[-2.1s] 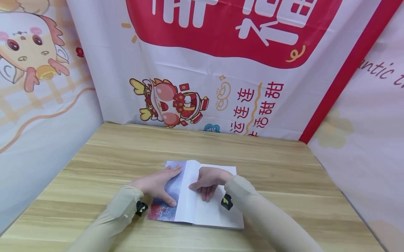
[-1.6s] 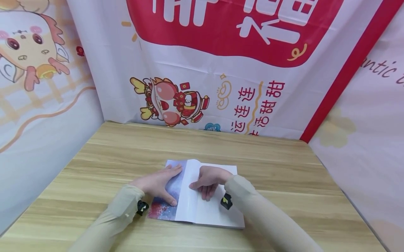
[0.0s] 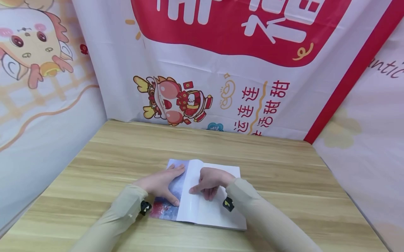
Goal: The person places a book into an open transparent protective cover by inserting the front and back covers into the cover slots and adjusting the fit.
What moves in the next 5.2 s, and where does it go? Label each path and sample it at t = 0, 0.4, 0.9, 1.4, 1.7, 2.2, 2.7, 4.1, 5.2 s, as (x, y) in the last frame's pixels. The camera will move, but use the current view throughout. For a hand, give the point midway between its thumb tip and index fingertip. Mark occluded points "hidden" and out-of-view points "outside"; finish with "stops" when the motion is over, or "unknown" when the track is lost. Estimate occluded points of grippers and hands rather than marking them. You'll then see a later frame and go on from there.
right hand: (193, 193) (193, 192) (191, 192) (190, 192) (193, 193) (193, 193) (192, 194) (211, 182) (230, 178)

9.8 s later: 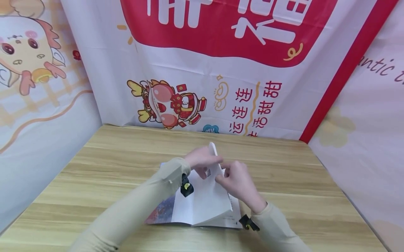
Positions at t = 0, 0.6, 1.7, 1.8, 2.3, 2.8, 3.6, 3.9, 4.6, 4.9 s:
paperback book with blue-purple cover: (196, 198) (196, 198) (194, 193) (193, 192) (191, 191) (190, 191) (189, 195) (189, 194) (191, 193) (191, 191)
left hand: (217, 161) (215, 165) (185, 155) (180, 154) (178, 153) (178, 153) (191, 159) (176, 160) (160, 168) (157, 172)
right hand: (216, 177) (216, 178) (225, 168) (224, 171) (215, 168) (208, 170) (190, 173) (193, 175) (218, 169) (222, 168)

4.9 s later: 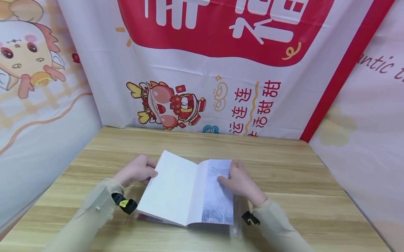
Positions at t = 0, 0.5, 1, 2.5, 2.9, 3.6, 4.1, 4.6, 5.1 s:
paperback book with blue-purple cover: (191, 192) (189, 192) (189, 192) (189, 193) (189, 193) (187, 194) (185, 194) stops
left hand: (156, 174) (152, 179) (153, 180) (183, 160) (188, 164) (192, 166) (195, 173) stops
right hand: (222, 169) (217, 169) (217, 169) (215, 161) (212, 163) (209, 165) (207, 169) (202, 175) (203, 177)

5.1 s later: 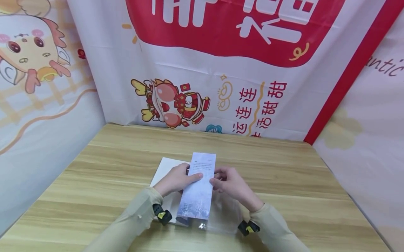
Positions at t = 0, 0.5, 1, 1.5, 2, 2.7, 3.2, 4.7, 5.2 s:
transparent plastic book cover: (222, 211) (222, 211) (217, 209) stops
right hand: (207, 177) (214, 186) (214, 195) stops

